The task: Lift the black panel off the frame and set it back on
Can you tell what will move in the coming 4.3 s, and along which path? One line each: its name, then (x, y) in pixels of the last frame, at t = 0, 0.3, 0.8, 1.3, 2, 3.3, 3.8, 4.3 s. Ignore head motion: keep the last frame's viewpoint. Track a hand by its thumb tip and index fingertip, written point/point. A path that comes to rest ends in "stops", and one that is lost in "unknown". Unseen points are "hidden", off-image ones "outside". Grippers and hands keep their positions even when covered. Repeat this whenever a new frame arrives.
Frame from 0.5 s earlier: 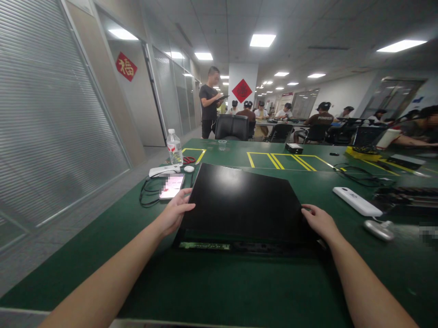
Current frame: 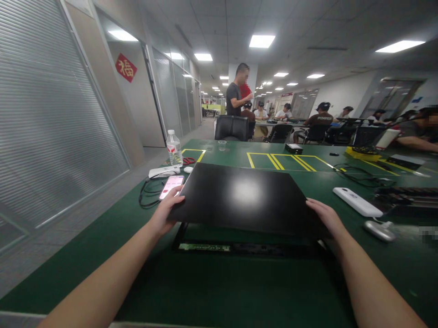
flat black panel: (246, 196) (252, 197) (288, 190) (327, 192) (336, 195) hidden (290, 188) (263, 198)
left hand: (186, 198)/(188, 188) (186, 197)/(188, 188) (202, 207)/(203, 201) (204, 217)/(207, 210) (205, 217)/(209, 214) (203, 218)/(208, 215) (199, 207)/(200, 203) (187, 195)/(193, 194)
right hand: (305, 202)/(301, 200) (314, 201)/(300, 202) (330, 203)/(330, 201) (339, 205)/(354, 208) (339, 207)/(357, 211) unknown

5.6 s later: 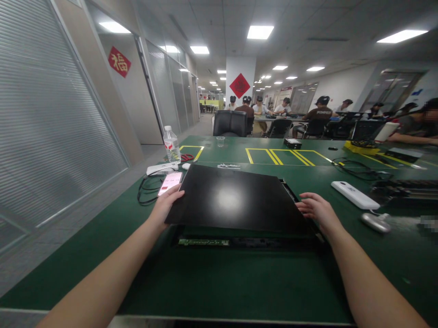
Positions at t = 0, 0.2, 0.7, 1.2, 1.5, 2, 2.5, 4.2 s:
flat black panel: (238, 198) (240, 198) (241, 202) (242, 205) stops
left hand: (185, 193)/(186, 185) (188, 195)/(189, 186) (194, 198)/(193, 191) (198, 201)/(195, 194) (198, 201)/(198, 193) (194, 204)/(196, 192) (196, 206)/(198, 194) (196, 203)/(194, 196)
right hand: (302, 202)/(301, 197) (305, 201)/(301, 197) (305, 200)/(304, 200) (302, 203)/(301, 204) (300, 205)/(299, 206) stops

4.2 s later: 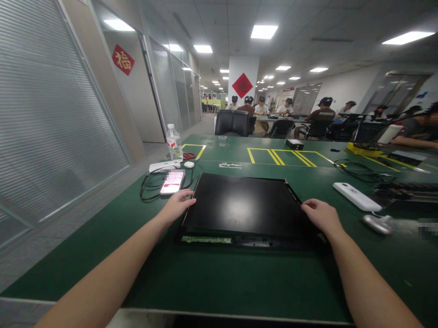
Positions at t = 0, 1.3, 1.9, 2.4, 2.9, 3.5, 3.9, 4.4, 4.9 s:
left hand: (199, 201)/(196, 194) (197, 207)/(198, 199) (192, 206)/(185, 212) (190, 204)/(186, 210) (193, 195)/(185, 199) (194, 195)/(187, 196) (193, 195)/(188, 195) (196, 197)/(189, 189) (195, 197)/(193, 191)
right hand: (304, 206)/(302, 208) (305, 206)/(303, 209) (307, 207)/(306, 204) (309, 214)/(303, 206) stops

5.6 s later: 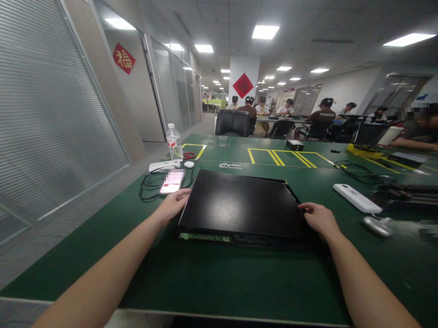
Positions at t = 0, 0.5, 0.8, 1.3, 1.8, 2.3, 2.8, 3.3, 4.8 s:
flat black panel: (242, 202) (242, 203) (242, 202) (240, 198) (241, 194) (246, 190) (249, 190) hidden (331, 190)
left hand: (197, 196)/(194, 193) (199, 199)/(195, 196) (198, 198)/(196, 194) (189, 194)/(192, 185) (192, 198)/(192, 182) (184, 191)/(188, 178) (186, 192)/(192, 180) (196, 193)/(198, 188) (204, 208)/(204, 203)
right hand: (309, 215)/(299, 207) (308, 215)/(299, 208) (307, 214)/(299, 208) (303, 213)/(296, 207) (299, 203)/(295, 205) (309, 195)/(301, 189) (313, 196)/(299, 198) unknown

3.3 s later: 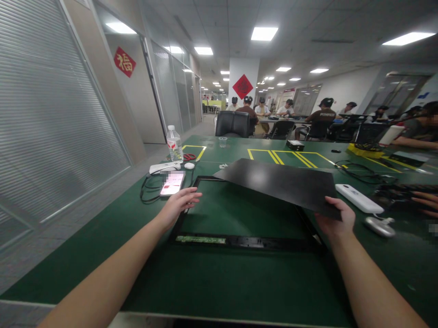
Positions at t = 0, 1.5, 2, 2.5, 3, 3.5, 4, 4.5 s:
flat black panel: hidden (332, 191) (333, 192) (330, 190) (318, 186) (276, 182) (247, 194) (236, 195)
left hand: (196, 195)/(198, 190) (205, 209)/(205, 205) (205, 211)/(206, 207) (205, 212)/(206, 207) (204, 209)/(205, 204) (188, 189)/(193, 189) (185, 193)/(190, 188) (183, 191)/(187, 183)

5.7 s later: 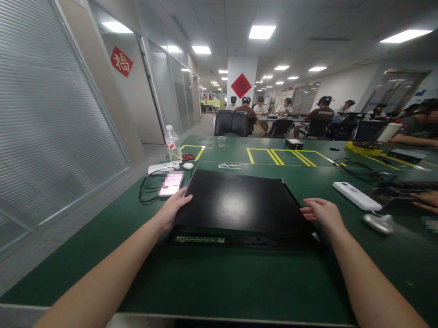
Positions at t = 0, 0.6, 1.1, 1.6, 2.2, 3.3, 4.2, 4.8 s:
left hand: (196, 198)/(196, 189) (197, 195)/(197, 188) (190, 190)/(194, 190) (191, 190)/(193, 191) (190, 190)/(194, 190) (192, 195)/(194, 191) stops

